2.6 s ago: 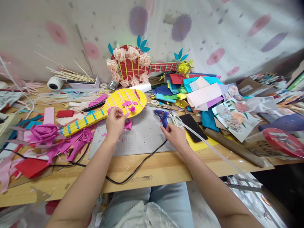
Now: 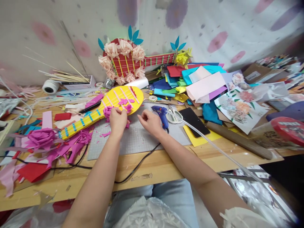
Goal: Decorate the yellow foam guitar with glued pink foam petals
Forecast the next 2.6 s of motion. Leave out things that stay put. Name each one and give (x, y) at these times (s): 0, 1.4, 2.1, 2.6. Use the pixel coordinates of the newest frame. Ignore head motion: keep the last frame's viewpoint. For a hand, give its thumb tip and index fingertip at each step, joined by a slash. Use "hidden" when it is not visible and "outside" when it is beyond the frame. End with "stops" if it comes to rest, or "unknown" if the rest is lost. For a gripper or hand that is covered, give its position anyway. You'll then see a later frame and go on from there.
left hand: (125, 112)/(121, 111) (125, 112)/(126, 111) (125, 110)/(126, 103) (126, 110)/(127, 104)
right hand: (138, 116)/(143, 120) (130, 112)/(132, 108) stops

